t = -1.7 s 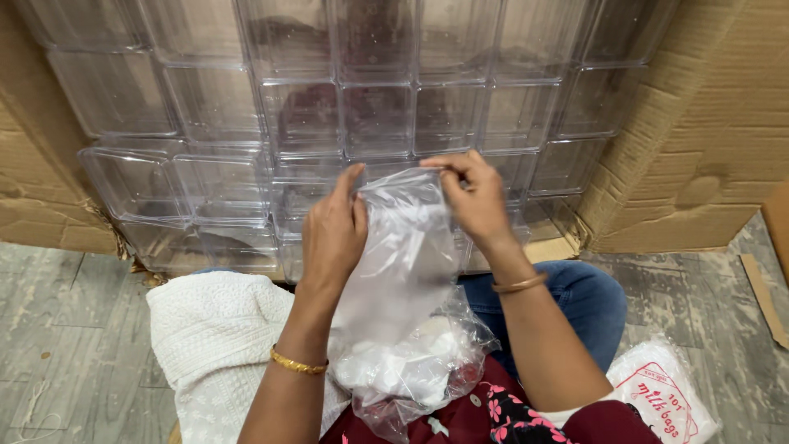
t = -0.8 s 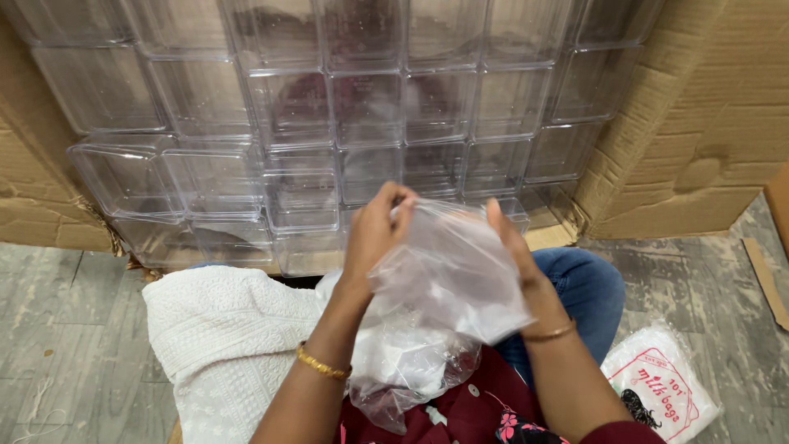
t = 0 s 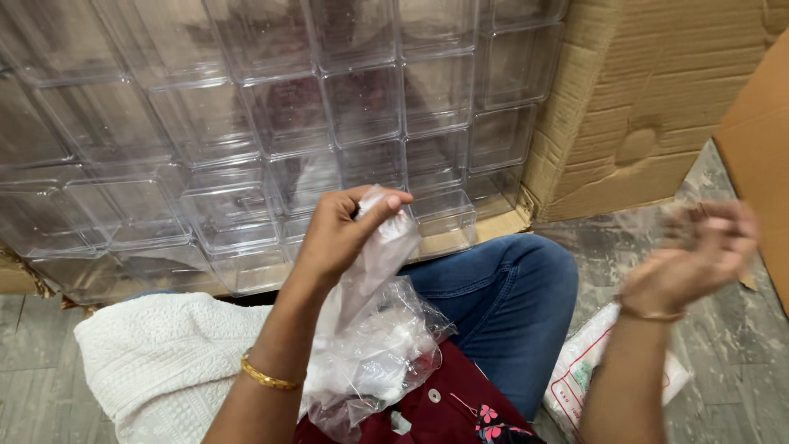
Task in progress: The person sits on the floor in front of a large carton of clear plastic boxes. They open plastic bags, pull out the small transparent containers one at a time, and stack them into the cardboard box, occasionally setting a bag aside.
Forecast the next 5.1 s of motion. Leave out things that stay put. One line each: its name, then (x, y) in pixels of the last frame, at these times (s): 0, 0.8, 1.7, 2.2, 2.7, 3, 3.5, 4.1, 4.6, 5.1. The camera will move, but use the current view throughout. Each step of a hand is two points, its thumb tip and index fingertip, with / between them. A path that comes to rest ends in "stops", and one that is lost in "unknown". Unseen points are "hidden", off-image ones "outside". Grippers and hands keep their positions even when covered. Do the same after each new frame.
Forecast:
bunch of thin plastic bags: (372, 253) (316, 326) (355, 313) (334, 313) (343, 315) (346, 317) (327, 295) (333, 286) (319, 334) (324, 338)
clear plastic bag: hidden (404, 319) (453, 294) (425, 283) (661, 277) (619, 223) hidden hidden hidden hidden
clear plastic box: hidden hidden hidden hidden (384, 233) (384, 233) (384, 233) (393, 224) (376, 267) (377, 270)
left hand: (400, 202)/(409, 203) (365, 222)/(362, 249) (386, 215)/(395, 201) (384, 200)/(386, 195) (371, 248)/(368, 208) (364, 240)/(368, 212) (345, 218)/(347, 202) (391, 235)/(378, 205) (348, 251)/(353, 259) (333, 237)/(372, 250)
right hand: (720, 207)/(733, 198) (513, 243)/(485, 256) (477, 203)/(472, 192) (453, 203)/(420, 211) (734, 291)/(714, 284) (660, 202)/(642, 189) (534, 242)/(539, 234) (458, 243)/(461, 229) (376, 304)/(392, 231) (392, 315)/(407, 212)

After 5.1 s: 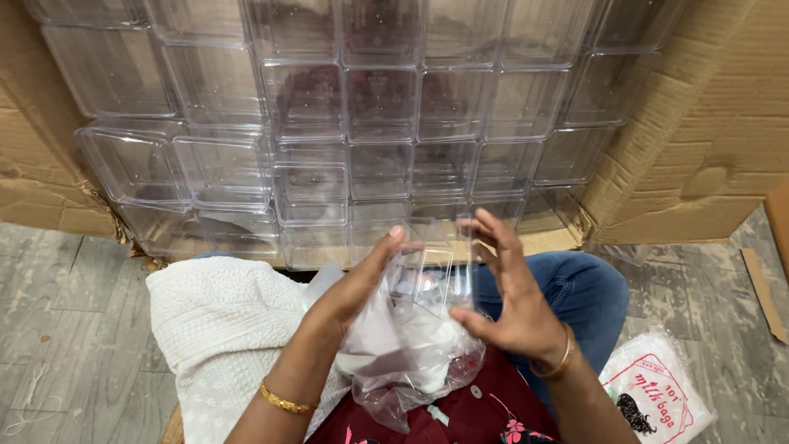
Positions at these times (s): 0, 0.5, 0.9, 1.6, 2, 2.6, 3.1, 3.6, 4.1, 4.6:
bunch of thin plastic bags: (372, 327) (379, 328) (380, 336) (377, 341) (387, 334) (386, 331) (391, 333) (392, 331) (386, 327) (403, 274)
clear plastic box: (438, 269) (431, 270) (431, 274) (430, 281) (451, 295) (448, 293) (454, 295) (453, 294) (453, 289) (439, 231)
left hand: (399, 231)/(424, 248) (407, 238)/(430, 249) (414, 243)/(425, 246) (408, 245)/(413, 255) (448, 255)/(455, 229) (446, 246)/(448, 239) (446, 245)/(460, 230) (444, 244)/(457, 236) (449, 240)/(448, 223) (385, 167)/(403, 180)
right hand: (451, 314)/(479, 216) (429, 331)/(463, 219) (425, 340)/(459, 223) (425, 341)/(450, 232) (469, 263)/(434, 255) (455, 271)/(431, 245) (469, 264)/(436, 253) (467, 265)/(438, 256) (458, 262)/(437, 239) (440, 236)/(457, 204)

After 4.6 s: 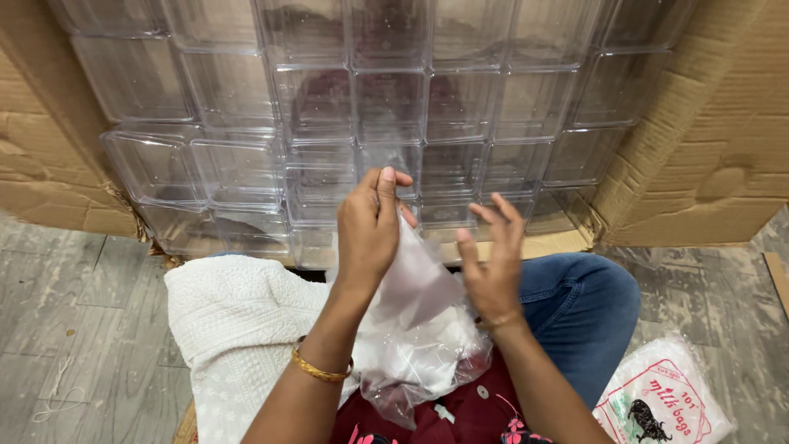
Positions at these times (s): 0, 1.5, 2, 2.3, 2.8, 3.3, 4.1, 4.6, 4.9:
bunch of thin plastic bags: (409, 274) (381, 306) (369, 289) (384, 299) (405, 277) (415, 274) (382, 316) (377, 331) (359, 335)
clear plastic bag: hidden (442, 307) (447, 260) (457, 321) (681, 311) (667, 261) stops
clear plastic bag: hidden hidden hidden hidden hidden hidden (419, 290) (418, 308) (410, 317)
clear plastic box: (446, 232) (458, 250) (423, 236) (467, 285) (684, 321) hidden hidden hidden hidden
left hand: (392, 169)/(411, 181) (425, 237)/(427, 219) (378, 202)/(385, 193) (454, 212)/(456, 204) (423, 215)/(432, 218) (428, 210)/(431, 211) (409, 247)/(404, 275) (398, 274)/(406, 293) (370, 256)/(384, 280)
right hand: (447, 237)/(464, 205) (503, 241)/(494, 225) (436, 197)/(425, 196) (499, 259)/(468, 264) (741, 330)/(721, 323) (587, 261)/(586, 250) (438, 244)/(433, 241) (445, 258)/(440, 262) (442, 277)/(433, 295)

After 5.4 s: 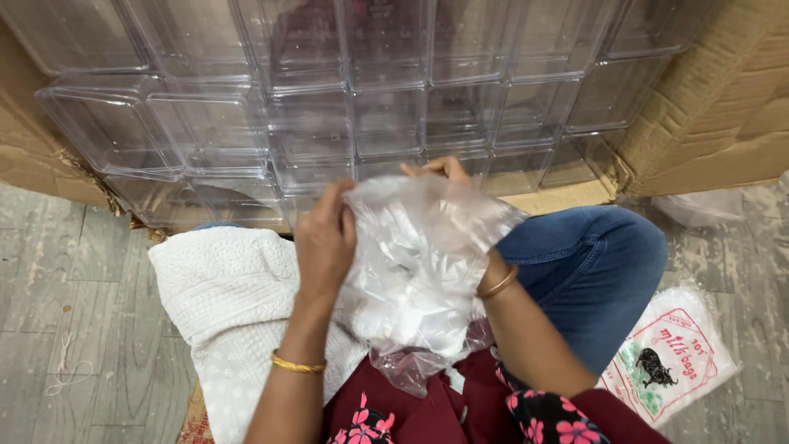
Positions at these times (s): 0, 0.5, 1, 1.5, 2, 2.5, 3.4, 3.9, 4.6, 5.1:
bunch of thin plastic bags: (355, 277) (381, 285) (395, 284) (320, 240) (185, 189) (214, 200) (363, 291) (391, 305) (390, 309) (397, 311)
clear plastic bag: (425, 234) (492, 243) (483, 286) (716, 259) hidden hidden hidden hidden hidden hidden
clear plastic box: (105, 127) (105, 127) (105, 127) (105, 127) (105, 127) (130, 117) (402, 224) (437, 254) (447, 252) (444, 248)
clear plastic box: (210, 132) (210, 132) (210, 132) (210, 132) (221, 121) (231, 112) (402, 185) stops
clear plastic box: (311, 154) (311, 154) (311, 154) (311, 154) (311, 154) (335, 148) (479, 189) stops
left hand: (346, 205)/(351, 189) (407, 214)/(417, 210) (456, 189)/(449, 191) (268, 174)/(271, 170) (97, 117)/(38, 89) (156, 141)/(99, 116) (395, 243)/(360, 212) (428, 243)/(409, 203) (424, 225)/(436, 205) (425, 215)/(442, 200)
right hand: (414, 189)/(415, 184) (476, 208)/(475, 196) (539, 260)/(495, 226) outside/(773, 281) (787, 209)/outside (345, 178)/(374, 110) (437, 282)/(462, 187) (457, 299)/(471, 203) (459, 317)/(485, 192) (463, 316)/(501, 188)

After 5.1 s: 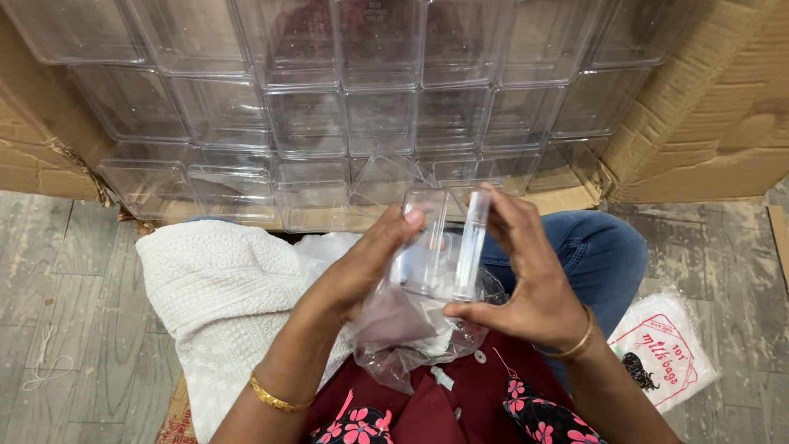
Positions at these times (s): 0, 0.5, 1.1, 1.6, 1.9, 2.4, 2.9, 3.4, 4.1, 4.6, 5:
bunch of thin plastic bags: (385, 308) (388, 311) (381, 314) (374, 309) (367, 299) (264, 315) (290, 246) (335, 269) (386, 313) (383, 319) (387, 322)
clear plastic box: (432, 244) (438, 246) (433, 252) (452, 285) (452, 283) (535, 183) (526, 182) stops
clear plastic box: (391, 180) (391, 180) (391, 180) (391, 180) (391, 180) (391, 180) (375, 158) (361, 182) (434, 245) (427, 251) (432, 256)
left hand: (414, 213)/(432, 201) (419, 214)/(436, 208) (414, 220)/(433, 228) (449, 252)/(460, 218) (452, 253)/(456, 223) (323, 216)/(311, 180) (346, 131)/(330, 120) (337, 177)/(324, 163) (414, 212)/(439, 213) (418, 218)/(442, 221) (415, 219)/(440, 224)
right hand: (450, 313)/(488, 189) (444, 318)/(475, 195) (432, 319)/(462, 204) (466, 279)/(449, 223) (462, 284)/(444, 229) (513, 191)/(587, 160) (377, 261)/(330, 231) (481, 275)/(512, 163) (450, 311)/(470, 189) (437, 316)/(458, 204) (438, 327)/(459, 208)

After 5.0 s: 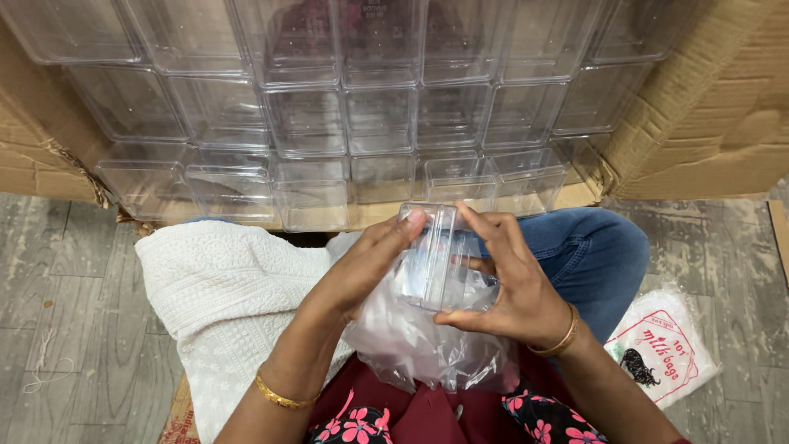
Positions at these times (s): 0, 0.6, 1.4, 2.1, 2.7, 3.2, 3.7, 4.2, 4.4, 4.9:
bunch of thin plastic bags: (388, 321) (385, 322) (373, 326) (347, 280) (391, 268) (373, 293) (377, 258) (428, 266) (396, 256) (418, 267)
clear plastic bag: hidden hidden hidden hidden (403, 256) (423, 257) (529, 148) (554, 161) (501, 143) (606, 271)
clear plastic box: (528, 180) (528, 180) (528, 180) (528, 180) (528, 180) (528, 180) (532, 188) (526, 194) (469, 166) (608, 256)
clear plastic box: (434, 255) (430, 252) (435, 258) (396, 187) (383, 192) stops
left hand: (416, 218)/(441, 222) (437, 251)/(422, 190) (454, 308)/(467, 246) (322, 193)/(315, 173) (384, 165)/(397, 175) (412, 193)/(421, 221) (486, 198)/(499, 172) (473, 175)/(490, 165) (413, 153)/(414, 145) (477, 182)/(472, 158)
right hand: (440, 325)/(460, 207) (444, 325)/(455, 213) (456, 324)/(457, 218) (369, 230)/(423, 156) (408, 244)/(410, 217) (455, 199)/(446, 200) (581, 172)/(573, 158) (565, 174)/(561, 161) (512, 148)/(510, 117) (638, 245)/(593, 219)

